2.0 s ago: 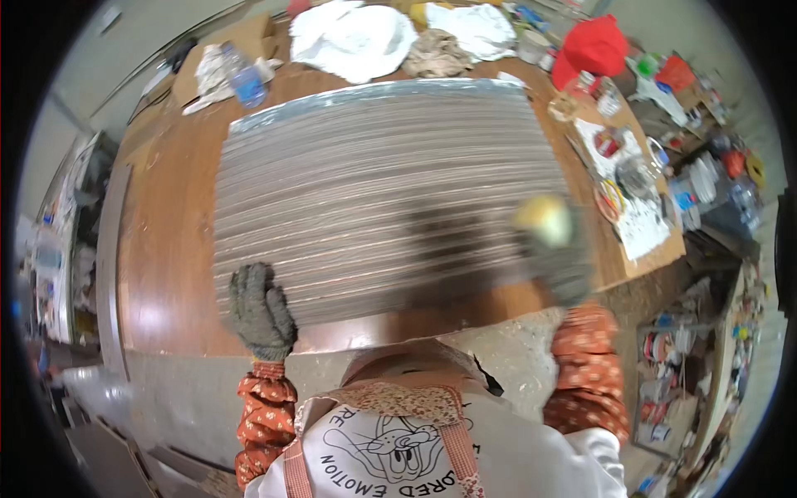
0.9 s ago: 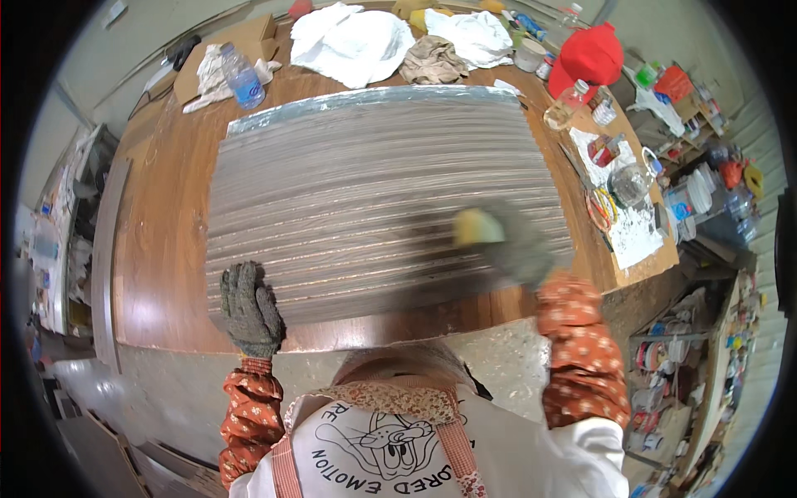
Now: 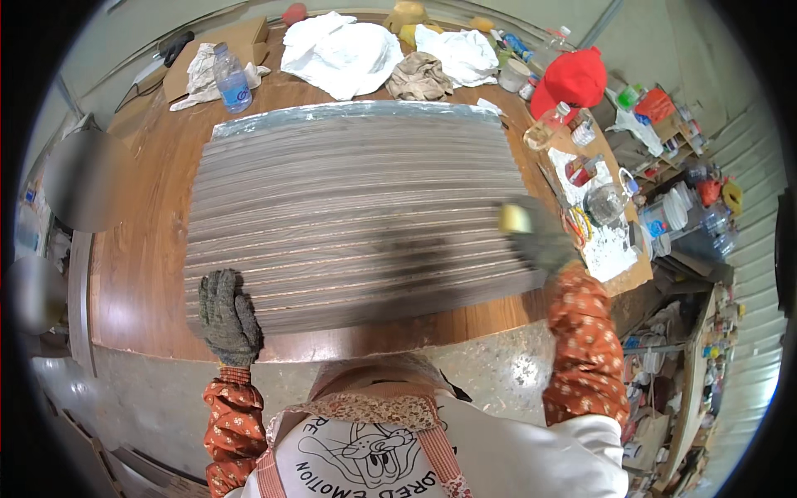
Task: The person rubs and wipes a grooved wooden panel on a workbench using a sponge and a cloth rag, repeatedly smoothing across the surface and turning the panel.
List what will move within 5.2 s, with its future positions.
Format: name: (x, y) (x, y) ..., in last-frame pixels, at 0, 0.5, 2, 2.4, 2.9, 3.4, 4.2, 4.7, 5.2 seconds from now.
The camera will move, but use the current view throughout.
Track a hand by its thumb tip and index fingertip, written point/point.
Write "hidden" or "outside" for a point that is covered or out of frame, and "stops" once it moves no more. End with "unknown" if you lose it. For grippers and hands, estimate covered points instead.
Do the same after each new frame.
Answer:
yellow sanding sponge: (514, 220) (418, 245) (342, 193) (539, 187) (391, 219) (496, 169) (531, 160) (547, 177) (293, 186)
left hand: (239, 296)/(231, 274) (244, 292)/(239, 271) (270, 202)/(252, 167) (276, 204)/(262, 176) (271, 210)/(258, 180) (268, 209)/(255, 180) (264, 211)/(253, 180) (267, 213)/(257, 181) (268, 216)/(256, 184)
right hand: (509, 235)/(511, 205) (433, 255)/(427, 218) (344, 205)/(334, 169) (531, 195)/(539, 172) (397, 228)/(386, 203) (489, 181)/(494, 151) (526, 169)/(529, 149) (542, 182)/(544, 163) (305, 193)/(293, 173)

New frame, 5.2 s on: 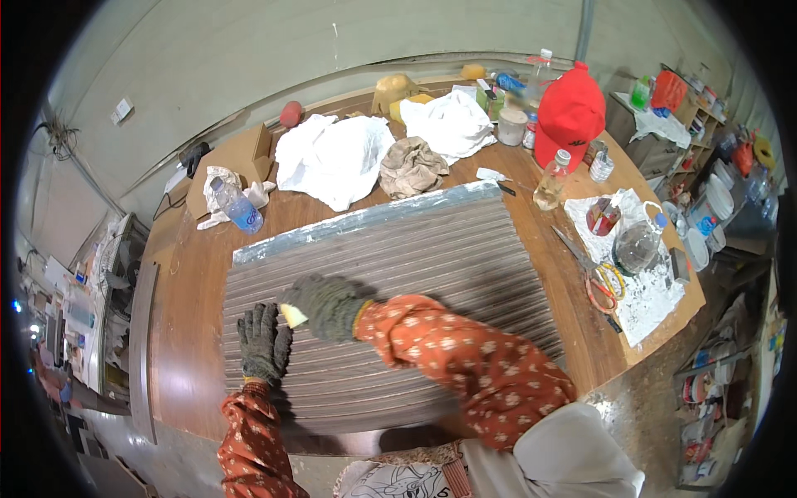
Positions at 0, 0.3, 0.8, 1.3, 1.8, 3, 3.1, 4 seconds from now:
yellow sanding sponge: (294, 314) (405, 275) (398, 242) (523, 210) (438, 215) (531, 195) (530, 193) (501, 204)
left hand: (286, 332)/(271, 306) (287, 332)/(270, 305) (310, 288)/(295, 265) (306, 291)/(291, 268) (305, 295)/(289, 272) (308, 289)/(290, 268) (308, 289)/(290, 268) unknown
right hand: (304, 320)/(292, 302) (406, 288)/(390, 271) (401, 258)/(394, 228) (522, 225)/(519, 195) (438, 229)/(435, 204) (522, 210)/(524, 178) (521, 206)/(528, 174) (499, 219)/(510, 184)

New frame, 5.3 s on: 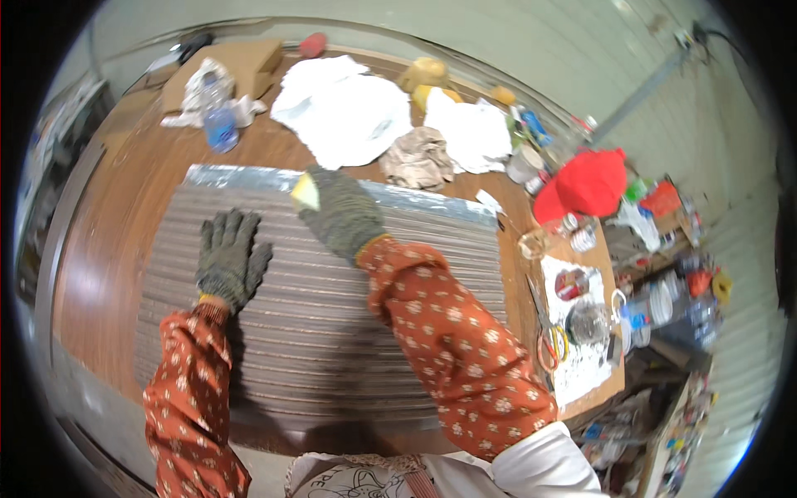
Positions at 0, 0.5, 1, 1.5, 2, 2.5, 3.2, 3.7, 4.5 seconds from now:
yellow sanding sponge: (306, 192) (515, 222) (549, 275) (567, 311) (553, 308) (553, 308) (563, 319) stops
beige cloth rag: (417, 159) (417, 159) (417, 159) (417, 159) (417, 159) (417, 159) (414, 151) (479, 157) (599, 412)
right hand: (304, 212)/(322, 172) (499, 228)/(519, 219) (536, 280)/(558, 263) (555, 315)/(579, 300) (551, 322)/(564, 299) (546, 315)/(561, 291) (380, 162)/(406, 140) (536, 160)/(549, 148) (572, 379)/(584, 357)

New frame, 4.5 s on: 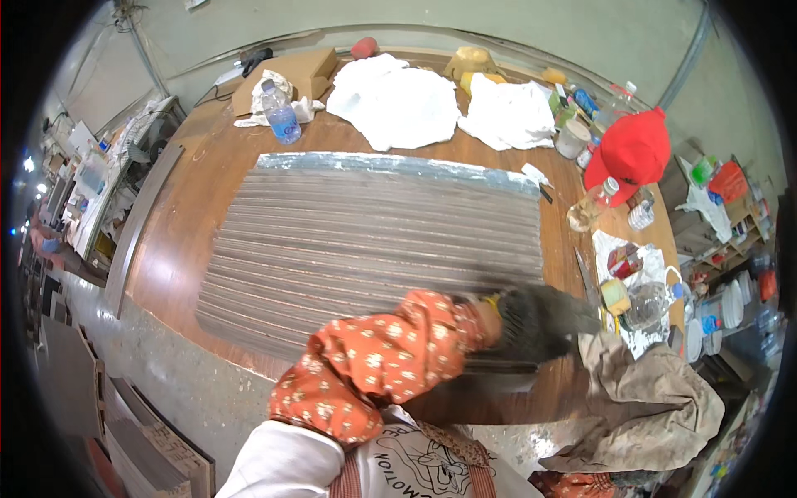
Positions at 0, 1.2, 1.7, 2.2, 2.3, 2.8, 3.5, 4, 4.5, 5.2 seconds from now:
beige cloth rag: (641, 408) (230, 321) (336, 362) (316, 344) (370, 360) (184, 294) (167, 269) (135, 305) (242, 278) (331, 328)
left hand: (570, 343)/(587, 326) (229, 326)/(229, 310) (382, 353)/(372, 325) (325, 349)/(328, 340) (319, 387)/(325, 371) (203, 285)/(202, 281) (176, 262)/(174, 257) (140, 308)/(137, 303) (206, 269)/(200, 235) (309, 359)/(309, 300)
right hand: (613, 360)/(628, 336) (453, 384)/(488, 332) (432, 384)/(464, 330) (432, 382)/(461, 330) (435, 379)/(463, 330) (455, 364)/(474, 328) (474, 340)/(487, 317) (481, 354)/(493, 331) (381, 347)/(424, 310) (332, 336)/(338, 312)

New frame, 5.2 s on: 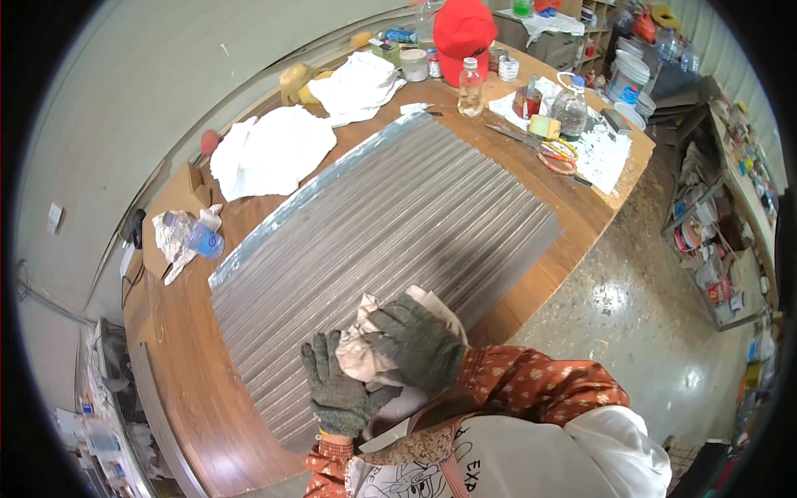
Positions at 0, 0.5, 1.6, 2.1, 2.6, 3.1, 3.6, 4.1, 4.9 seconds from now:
beige cloth rag: (386, 336) (546, 178) (379, 283) (477, 137) (483, 143) (377, 257) (542, 136) (467, 184) (407, 218)
left hand: (396, 381)/(348, 336) (395, 388)/(347, 339) (394, 390)/(347, 337) (354, 336)/(325, 292) (315, 265)/(293, 243) (313, 268)/(293, 247) (320, 261)/(297, 240) (454, 246)/(409, 194) (412, 262)/(384, 224)
right hand: (393, 343)/(378, 320) (531, 166)/(536, 160) (406, 250)/(365, 264) (477, 144)/(462, 138) (503, 144)/(482, 152) (366, 286)/(365, 271) (551, 128)/(548, 120) (465, 170)/(509, 142) (442, 233)/(440, 189)

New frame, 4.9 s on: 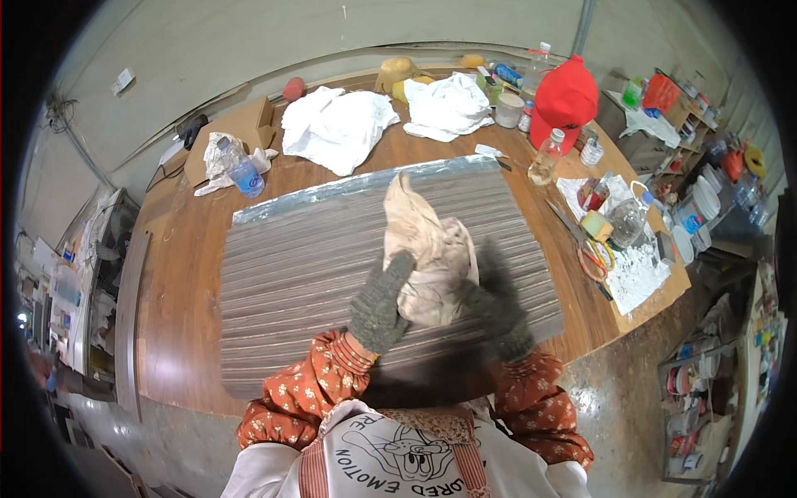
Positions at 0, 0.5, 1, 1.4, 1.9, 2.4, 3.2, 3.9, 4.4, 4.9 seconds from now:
beige cloth rag: (430, 259) (437, 284) (448, 298) (458, 296) (461, 310) (452, 307) (299, 277) (413, 223) (537, 218) (536, 215)
left hand: (416, 298)/(407, 256) (424, 279)/(415, 249) (441, 307)/(437, 269) (446, 328)/(449, 282) (443, 302)/(427, 274) (428, 300)/(395, 242) (301, 245)/(290, 225) (290, 245)/(280, 226) (235, 291)/(225, 287) (235, 277)/(215, 263)
right hand: (452, 287)/(471, 247) (445, 295)/(465, 251) (442, 300)/(463, 258) (456, 291)/(467, 262) (468, 324)/(458, 294) (431, 313)/(430, 278) (310, 287)/(303, 254) (412, 233)/(425, 210) (527, 223)/(538, 210) (521, 218)/(531, 204)

